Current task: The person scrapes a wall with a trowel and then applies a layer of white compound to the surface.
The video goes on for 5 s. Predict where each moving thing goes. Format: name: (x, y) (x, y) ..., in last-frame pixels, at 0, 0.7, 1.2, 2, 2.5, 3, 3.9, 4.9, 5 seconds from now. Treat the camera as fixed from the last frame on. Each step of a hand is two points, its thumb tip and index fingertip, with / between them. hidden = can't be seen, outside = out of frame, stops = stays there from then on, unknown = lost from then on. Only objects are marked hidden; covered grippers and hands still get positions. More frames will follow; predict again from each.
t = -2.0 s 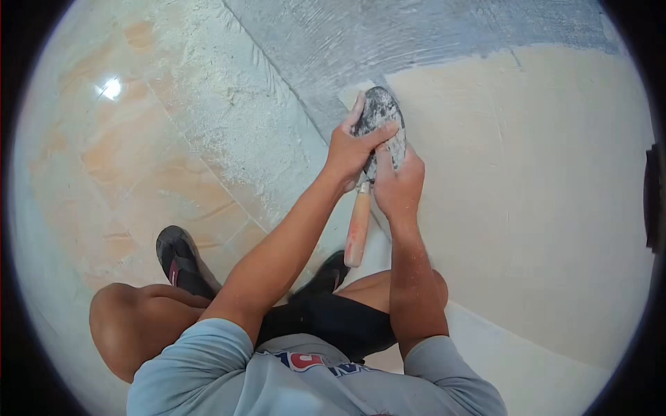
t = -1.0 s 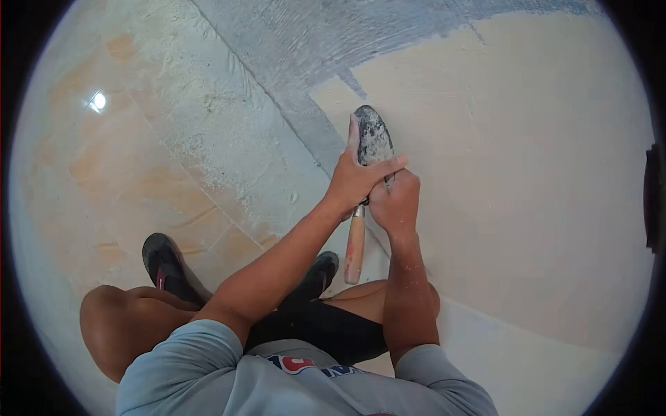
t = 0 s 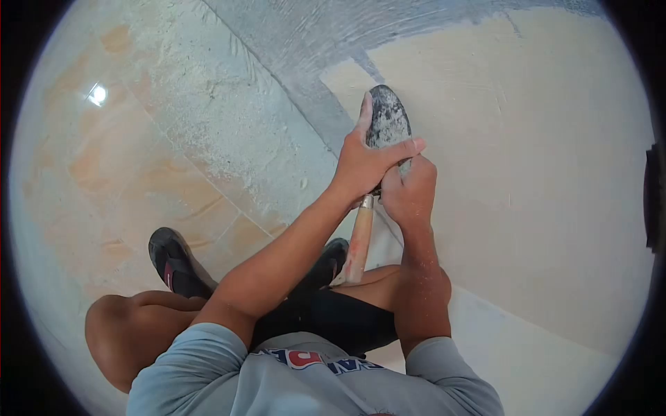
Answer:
wooden-handled metal trowel: (373, 183) (371, 181) (371, 182) (367, 176) (364, 177) (368, 180) (368, 177) (363, 171) (368, 172)
left hand: (420, 146)/(368, 109) (418, 142)/(371, 106) (416, 142)/(365, 105) (413, 141)/(360, 102) (411, 142)/(358, 104) (412, 139)/(360, 100) (410, 138)/(357, 99) (407, 140)/(358, 106) (407, 136)/(356, 100)
right hand: (394, 162)/(393, 162) (392, 158)/(392, 158) (389, 159)/(390, 161) (387, 157)/(388, 158) (384, 156)/(386, 156) (384, 152)/(386, 153) (383, 149)/(385, 148) stops

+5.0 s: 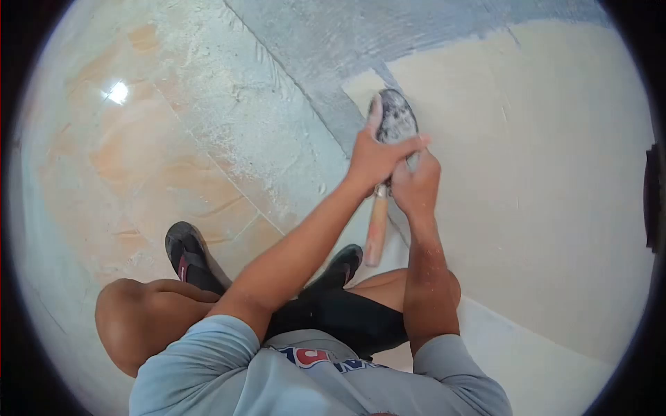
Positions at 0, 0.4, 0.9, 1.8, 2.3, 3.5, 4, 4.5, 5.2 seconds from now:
wooden-handled metal trowel: (386, 174) (385, 167) (386, 170) (376, 160) (374, 155) (372, 153) (369, 149) (368, 155) (369, 157)
left hand: (422, 140)/(376, 108) (419, 127)/(373, 100) (424, 128)/(378, 102) (416, 121)/(372, 95) (413, 116)/(370, 93) (406, 109)/(366, 91) (401, 108)/(360, 91) (401, 111)/(358, 90) (406, 109)/(367, 87)
right hand: (398, 153)/(400, 150) (396, 143)/(399, 140) (399, 146)/(401, 143) (393, 136)/(396, 136) (391, 135)/(394, 129) (386, 129)/(389, 124) (382, 127)/(384, 120) (381, 129)/(383, 122) (387, 130)/(390, 123)

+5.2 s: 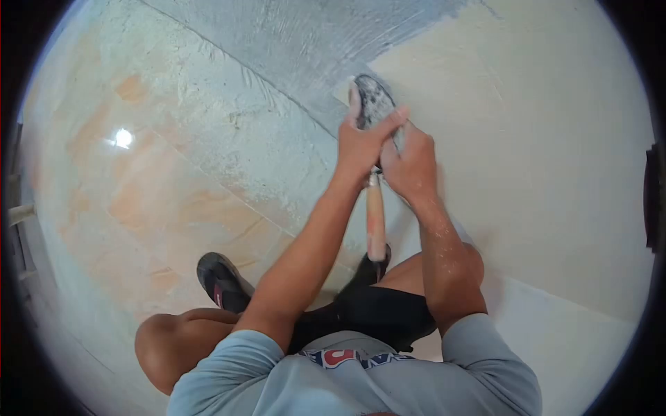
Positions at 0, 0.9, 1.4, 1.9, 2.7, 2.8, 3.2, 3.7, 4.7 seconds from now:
wooden-handled metal trowel: (375, 163) (404, 184) (399, 183) (395, 182) (402, 186) (394, 179) (402, 183) (400, 185) (393, 185)
left hand: (402, 111)/(360, 91) (434, 136)/(384, 113) (430, 137)/(386, 113) (428, 137)/(383, 112) (431, 141)/(384, 114) (426, 138)/(376, 111) (412, 129)/(379, 110) (393, 129)/(371, 115) (388, 126)/(368, 111)
right hand: (388, 134)/(389, 126) (415, 155)/(417, 155) (412, 157)/(416, 151) (410, 156)/(413, 152) (409, 155)/(411, 151) (409, 156)/(412, 151) (414, 153)/(419, 123) (405, 156)/(408, 123) (396, 150)/(395, 122)

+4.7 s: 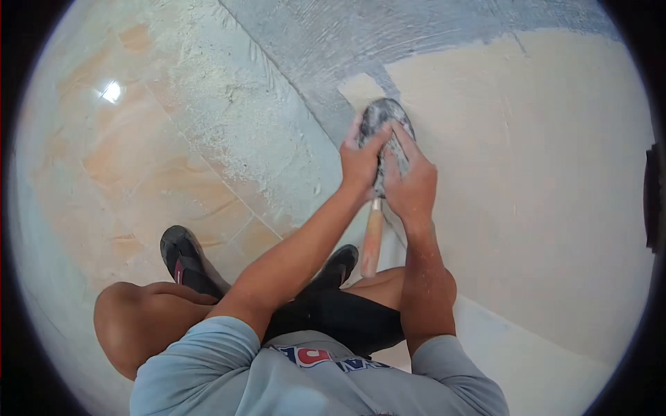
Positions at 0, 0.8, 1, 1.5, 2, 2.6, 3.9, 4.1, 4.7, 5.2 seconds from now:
wooden-handled metal trowel: (380, 186) (373, 179) (377, 184) (372, 178) (370, 178) (372, 182) (368, 180) (358, 169) (368, 179) (359, 166)
left hand: (386, 126)/(368, 108) (380, 120)/(365, 102) (383, 120)/(365, 105) (380, 119)/(362, 103) (379, 120)/(361, 102) (377, 121)/(357, 106) (376, 120)/(358, 106) (369, 112)/(352, 96) (373, 120)/(357, 107) (365, 111)/(348, 96)
right hand: (390, 151)/(395, 123) (384, 143)/(388, 115) (386, 144)/(390, 117) (384, 141)/(388, 114) (385, 146)/(388, 118) (384, 148)/(387, 122) (385, 144)/(385, 117) (373, 137)/(376, 111) (379, 145)/(381, 120) (374, 134)/(374, 110)

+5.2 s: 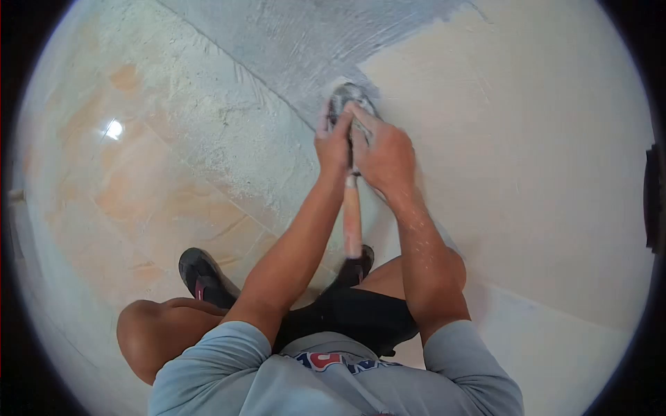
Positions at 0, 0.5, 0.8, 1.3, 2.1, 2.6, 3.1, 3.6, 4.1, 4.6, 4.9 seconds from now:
wooden-handled metal trowel: (352, 166) (340, 157) (353, 168) (347, 160) (348, 160) (353, 167) (362, 180) (380, 198) (382, 198) (389, 201) (384, 196)
left hand: (349, 111)/(332, 100) (338, 104)/(322, 92) (352, 111)/(337, 101) (346, 105)/(331, 94) (348, 105)/(333, 94) (352, 107)/(337, 94) (363, 120)/(346, 105) (384, 135)/(368, 117) (388, 136)/(372, 118) (386, 132)/(368, 118) (381, 131)/(363, 116)
right hand: (359, 132)/(356, 109) (351, 128)/(349, 104) (361, 131)/(356, 109) (354, 129)/(351, 104) (356, 128)/(353, 104) (361, 130)/(357, 105) (375, 148)/(372, 121) (395, 166)/(394, 138) (397, 166)/(394, 139) (398, 164)/(396, 137) (392, 162)/(389, 134)

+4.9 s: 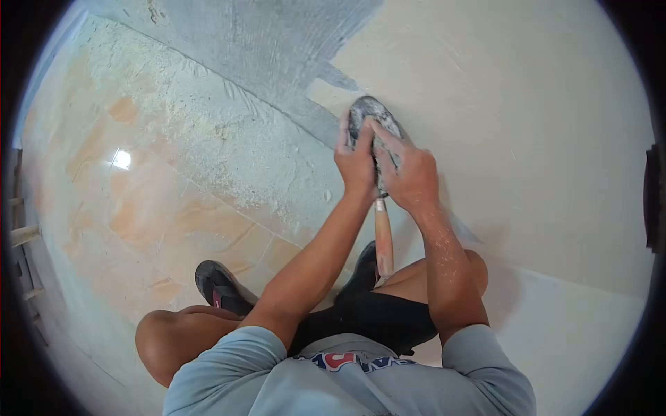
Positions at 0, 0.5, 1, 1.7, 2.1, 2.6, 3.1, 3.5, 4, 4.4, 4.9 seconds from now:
wooden-handled metal trowel: (378, 185) (370, 173) (373, 174) (372, 177) (378, 182) (378, 186) (370, 178) (378, 184) (375, 179) (377, 187) (369, 182)
left hand: (366, 121)/(348, 110) (363, 113)/(348, 103) (362, 110)/(349, 103) (365, 115)/(353, 105) (369, 119)/(358, 108) (375, 123)/(363, 112) (367, 119)/(358, 110) (369, 122)/(352, 115) stops
right hand: (379, 149)/(372, 122) (376, 142)/(368, 117) (373, 136)/(368, 106) (376, 137)/(375, 110) (389, 130)/(394, 108) (391, 134)/(395, 111) (385, 130)/(387, 108) (383, 132)/(386, 111) (379, 132)/(382, 115) (381, 136)/(386, 117) (377, 134)/(377, 113)

